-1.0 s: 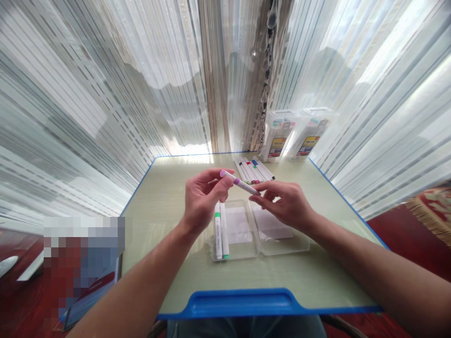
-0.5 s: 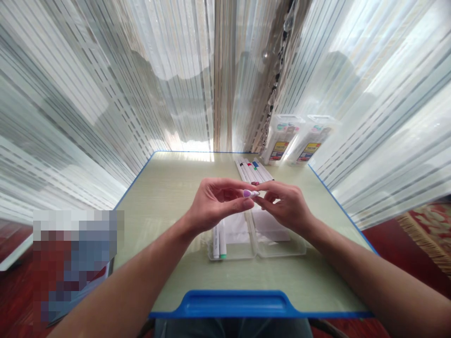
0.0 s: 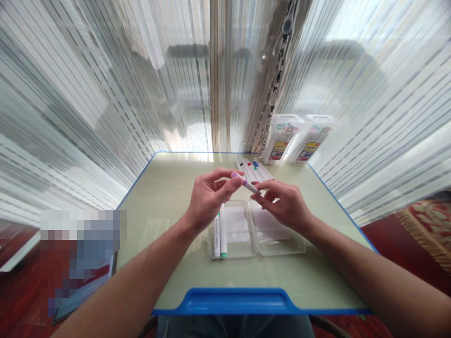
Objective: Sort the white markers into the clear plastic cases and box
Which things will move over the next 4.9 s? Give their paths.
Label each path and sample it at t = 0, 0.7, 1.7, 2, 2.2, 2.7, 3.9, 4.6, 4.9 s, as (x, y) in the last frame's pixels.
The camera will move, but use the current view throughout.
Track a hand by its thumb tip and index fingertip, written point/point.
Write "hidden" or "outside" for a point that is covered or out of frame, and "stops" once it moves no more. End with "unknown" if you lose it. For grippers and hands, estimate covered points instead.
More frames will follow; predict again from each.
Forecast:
white marker with purple band: (246, 184) (225, 174) (229, 185) (241, 198) (242, 200) (240, 208) (226, 233) (232, 233) (231, 232)
left hand: (243, 182)/(245, 177) (212, 163)/(215, 166) (220, 168)/(223, 169) (233, 173)/(228, 172) (235, 175)/(229, 175) (221, 169)/(228, 180) (233, 190)/(233, 199) stops
right hand: (253, 197)/(252, 193) (254, 201)/(251, 187) (252, 207)/(252, 189) (248, 228)/(245, 207) (248, 227)/(242, 212) (248, 227)/(244, 217) (235, 252)/(227, 245) (236, 244)/(230, 238) (235, 241)/(228, 235)

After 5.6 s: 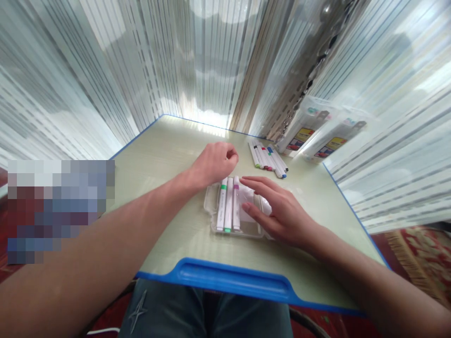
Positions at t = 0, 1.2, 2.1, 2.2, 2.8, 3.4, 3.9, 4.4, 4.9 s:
left hand: (236, 156)/(237, 160) (226, 170)/(229, 175) (227, 169)/(229, 175) (229, 169)/(229, 175) (230, 170)/(229, 175) (230, 171)/(231, 171) (230, 171)/(231, 170) (231, 171)/(231, 171) (234, 171)/(232, 170)
right hand: (245, 206)/(239, 183) (241, 192)/(240, 175) (232, 194)/(232, 174) (231, 194)/(231, 174) (231, 194)/(231, 177) (238, 196)/(236, 178) (238, 202)/(236, 180) (236, 198)/(235, 178) (237, 197)/(235, 180)

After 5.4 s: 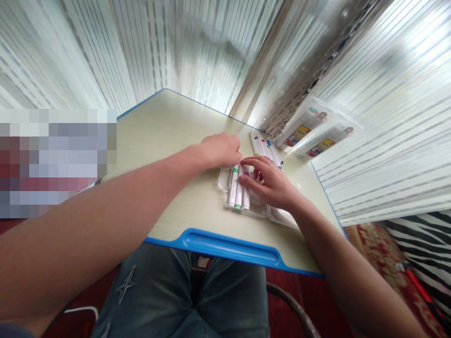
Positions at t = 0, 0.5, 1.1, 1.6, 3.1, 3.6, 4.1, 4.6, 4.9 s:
left hand: (237, 157)/(233, 157) (238, 157)/(234, 158) (239, 156)/(233, 158) (241, 159)/(235, 160) (241, 160)/(236, 158) (242, 160)/(238, 159) (243, 160)/(238, 159) stops

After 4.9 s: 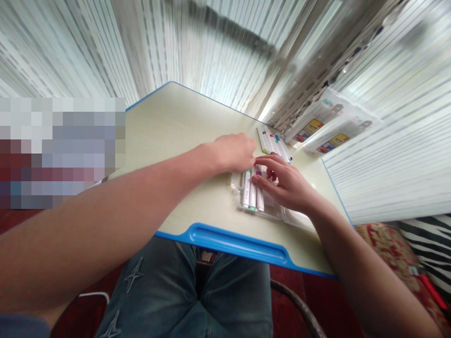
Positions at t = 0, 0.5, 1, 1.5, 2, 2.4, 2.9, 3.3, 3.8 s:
left hand: (252, 158)/(247, 157) (252, 161)/(250, 160) (254, 165)/(253, 161) (255, 170)/(254, 164) (256, 174)/(256, 167) (256, 174)/(257, 167) (257, 172)/(255, 167) (256, 167)/(252, 167) (258, 167)/(250, 166)

